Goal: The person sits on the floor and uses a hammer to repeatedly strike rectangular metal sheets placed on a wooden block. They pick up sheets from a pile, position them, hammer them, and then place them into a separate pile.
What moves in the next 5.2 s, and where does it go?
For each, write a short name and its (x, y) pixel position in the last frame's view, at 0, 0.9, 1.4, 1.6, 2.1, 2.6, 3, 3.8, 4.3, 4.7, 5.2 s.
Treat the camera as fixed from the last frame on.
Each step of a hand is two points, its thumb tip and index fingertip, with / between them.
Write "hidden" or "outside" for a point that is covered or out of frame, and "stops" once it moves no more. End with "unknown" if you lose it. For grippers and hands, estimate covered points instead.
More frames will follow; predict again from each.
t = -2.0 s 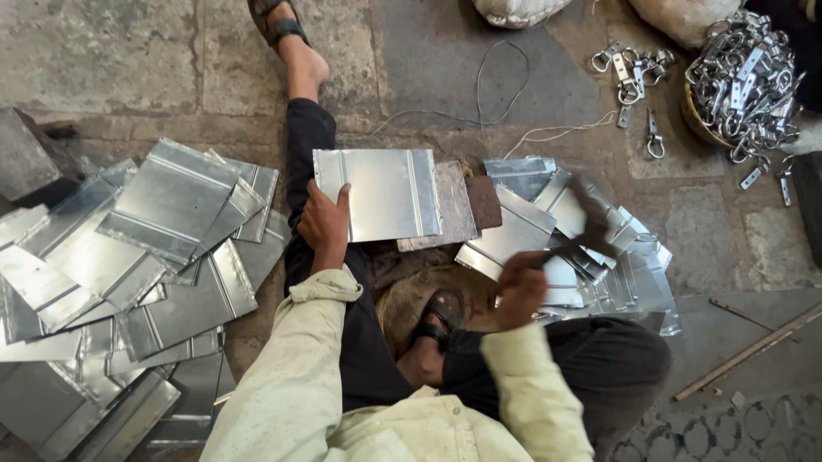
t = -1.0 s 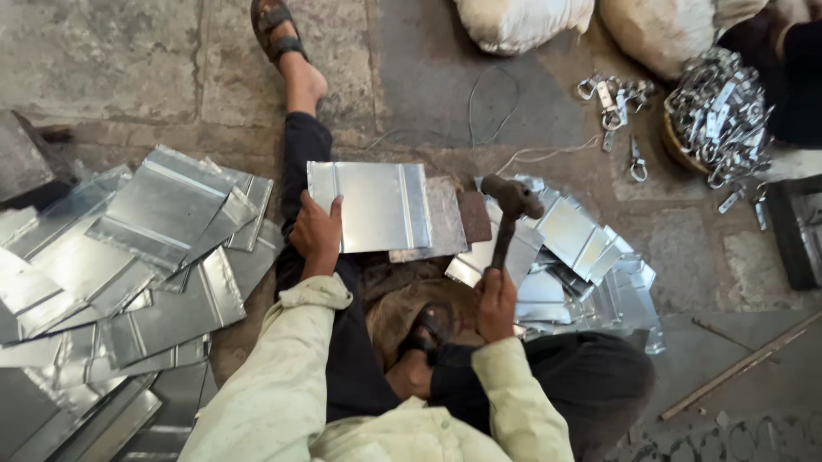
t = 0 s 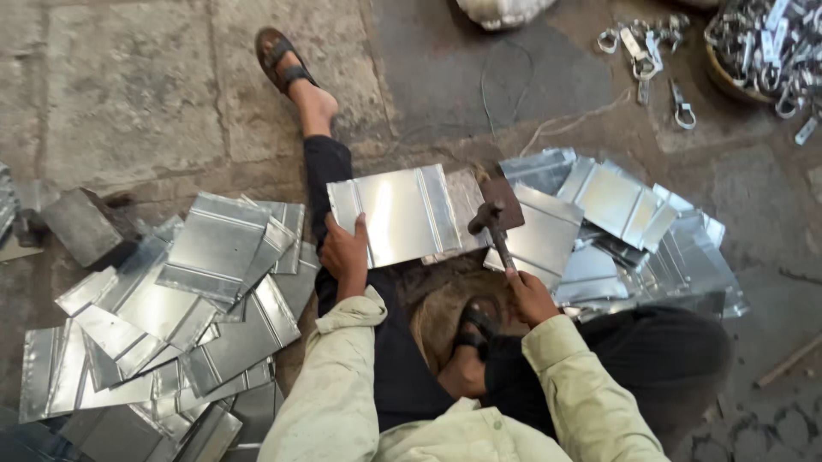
hammer: (497, 235) (509, 230) (494, 240) (505, 233) (519, 213) (504, 224) (478, 223) (490, 231) (482, 221) (477, 224) (490, 222)
ribbed metal sheet: (394, 216) (441, 199) (427, 206) (425, 197) (420, 182) (425, 183) (423, 182) (428, 180) stops
left hand: (363, 218)/(329, 217) (456, 246)/(434, 225) (411, 212)/(377, 208) (412, 203)/(376, 202) (408, 196)/(368, 190) (409, 197)/(371, 193) (408, 193)/(376, 187) (418, 192)/(377, 191) (417, 187)/(379, 187) stops
right hand: (514, 277)/(509, 294) (513, 268)/(504, 285) (503, 266)/(504, 262) (505, 256)/(504, 268) (514, 251)/(529, 220) (500, 254)/(507, 224) (487, 253)/(490, 224) (489, 258)/(495, 229) (483, 254)/(488, 228) stops

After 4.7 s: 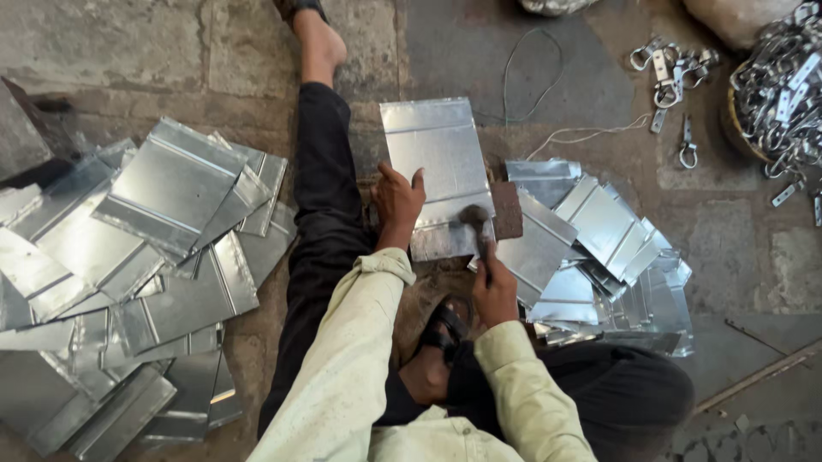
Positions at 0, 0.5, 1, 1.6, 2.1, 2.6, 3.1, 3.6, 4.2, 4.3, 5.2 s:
hammer: (480, 236) (495, 237) (479, 225) (470, 225) (449, 231) (486, 232) (503, 250) (550, 255) (555, 261) (556, 260) (514, 235)
ribbed metal sheet: (435, 164) (436, 166) (439, 162) (437, 156) (441, 158) (434, 159) (427, 170) (441, 214) (447, 201) (430, 186) (419, 160)
left hand: (421, 171)/(383, 160) (421, 174)/(382, 162) (422, 169)/(383, 156) (422, 163)/(383, 152) (423, 167)/(385, 155) (418, 166)/(374, 154) (415, 180)/(369, 171) (430, 276)/(406, 256) (438, 202)/(402, 136) (420, 187)/(370, 162) (396, 181)/(364, 168)
right hand: (484, 260)/(496, 236) (482, 265)/(496, 242) (482, 257)/(492, 230) (471, 255)/(480, 227) (452, 257)/(458, 228) (481, 258)/(495, 232) (504, 271)/(515, 250) (541, 280)/(540, 270) (543, 280)/(545, 271) (540, 282)/(544, 272) (501, 260)/(495, 267)

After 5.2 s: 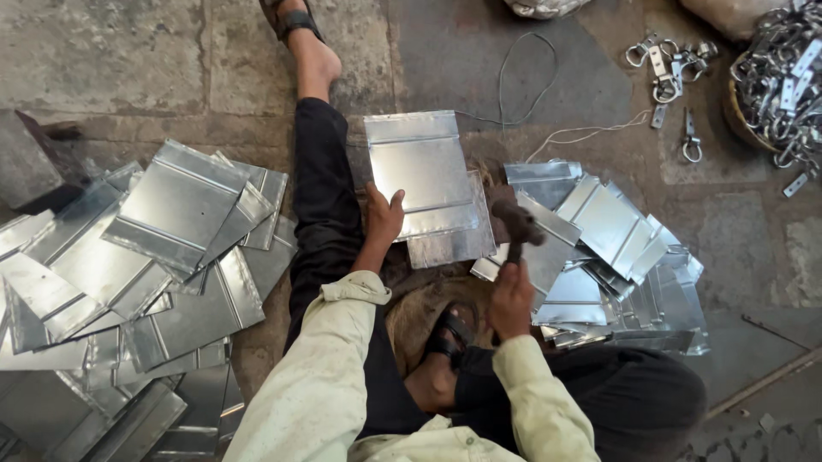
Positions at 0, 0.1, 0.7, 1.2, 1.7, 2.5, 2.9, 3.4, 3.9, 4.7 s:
hammer: (516, 241) (485, 243) (472, 242) (478, 239) (481, 236) (470, 236) (465, 235) (444, 238) (442, 245) (495, 226)
left hand: (399, 197)/(369, 186) (401, 198)/(372, 186) (402, 193)/(379, 184) (404, 192)/(381, 185) (406, 192)/(379, 182) (410, 176)/(374, 167) (410, 172)/(375, 165) (409, 174)/(372, 163) (410, 173)/(381, 168) (399, 172)/(365, 163)
right hand: (505, 267)/(500, 275) (495, 260)/(493, 268) (480, 256)/(480, 260) (469, 260)/(470, 267) (473, 262)/(470, 270) (478, 261)/(477, 275) (461, 268)/(463, 281) (452, 264)/(452, 274) (442, 271)/(443, 277) (498, 250)/(493, 264)

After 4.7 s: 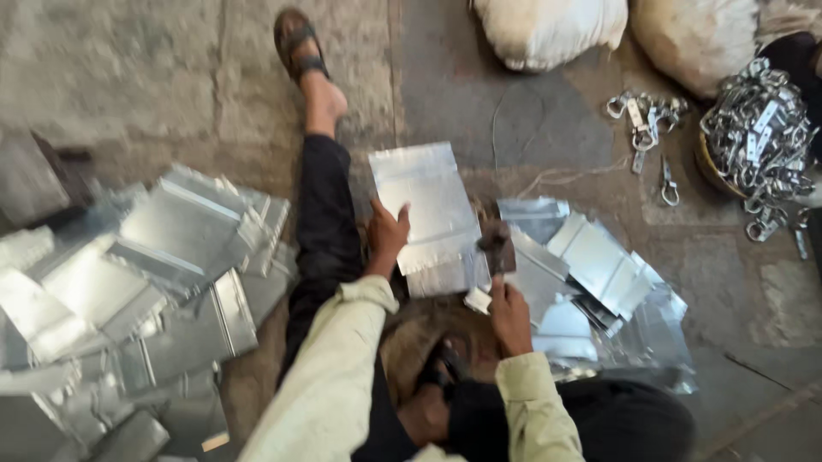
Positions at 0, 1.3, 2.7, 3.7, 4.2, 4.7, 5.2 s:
hammer: (496, 257) (463, 275) hidden (499, 271) (475, 285) (477, 283) (594, 352)
ribbed metal sheet: (425, 205) (175, 286) stops
ribbed metal sheet: (530, 273) (549, 284) (446, 272) (404, 239) (417, 241) (415, 231) (417, 230)
left hand: (405, 201)/(372, 190) (387, 366)/(372, 341) (405, 281)/(406, 281) (344, 227)/(336, 216) (359, 209)/(353, 203) stops
right hand: (500, 280)/(495, 294) (522, 314)/(570, 320) (460, 318)/(457, 303) (496, 325)/(500, 328) (477, 326)/(471, 344) (487, 329)/(478, 344) (553, 347)/(533, 334)

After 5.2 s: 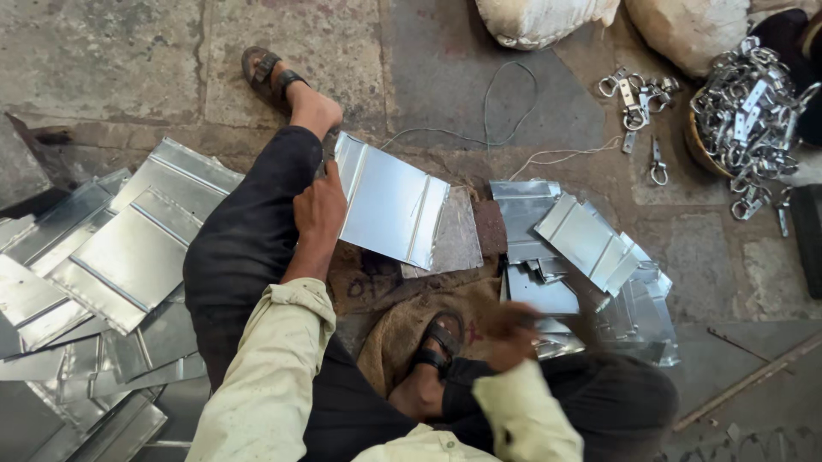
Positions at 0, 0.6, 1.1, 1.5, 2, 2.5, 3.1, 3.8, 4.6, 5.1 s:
hammer: (572, 323) (610, 340) (746, 349) (528, 232) (457, 243) (625, 291) (487, 231) (585, 236) (472, 247) (566, 283)
ribbed metal sheet: (389, 201) (389, 206) (394, 206) (389, 223) (388, 213) (398, 220) (392, 216) stops
left hand: (332, 181)/(327, 172) (332, 188)/(328, 174) (335, 186)/(330, 169) (335, 197)/(329, 177) (334, 196)/(327, 178) (336, 196)/(330, 179) stops
right hand: (529, 317)/(509, 305) (547, 311)/(533, 309) (665, 346)/(615, 307) (518, 282)/(512, 291) (475, 282)/(469, 295) (563, 281)/(533, 281) (493, 259)/(483, 281) (550, 292)/(530, 301) (486, 291)/(476, 294) (525, 324)/(506, 314)

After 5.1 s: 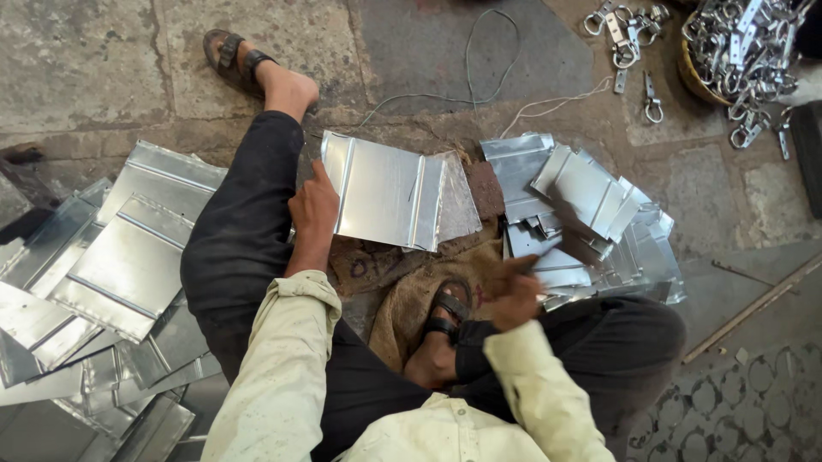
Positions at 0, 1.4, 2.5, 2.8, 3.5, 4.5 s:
hammer: (563, 239) (458, 215) (439, 244) (458, 229) (466, 223) (464, 213)
ribbed metal sheet: (380, 191) (367, 187) (363, 181) (358, 178) (385, 200) (367, 199)
left hand: (323, 181)/(313, 164) (313, 179)/(300, 162) (303, 172)/(293, 157) (305, 174)/(293, 161) (343, 204)/(325, 196) (318, 207)/(303, 198)
right hand: (524, 285)/(504, 276) (476, 259)/(472, 277) (459, 288)/(448, 292) (464, 273)/(454, 286) (457, 254)/(453, 265) (471, 245)/(471, 240)

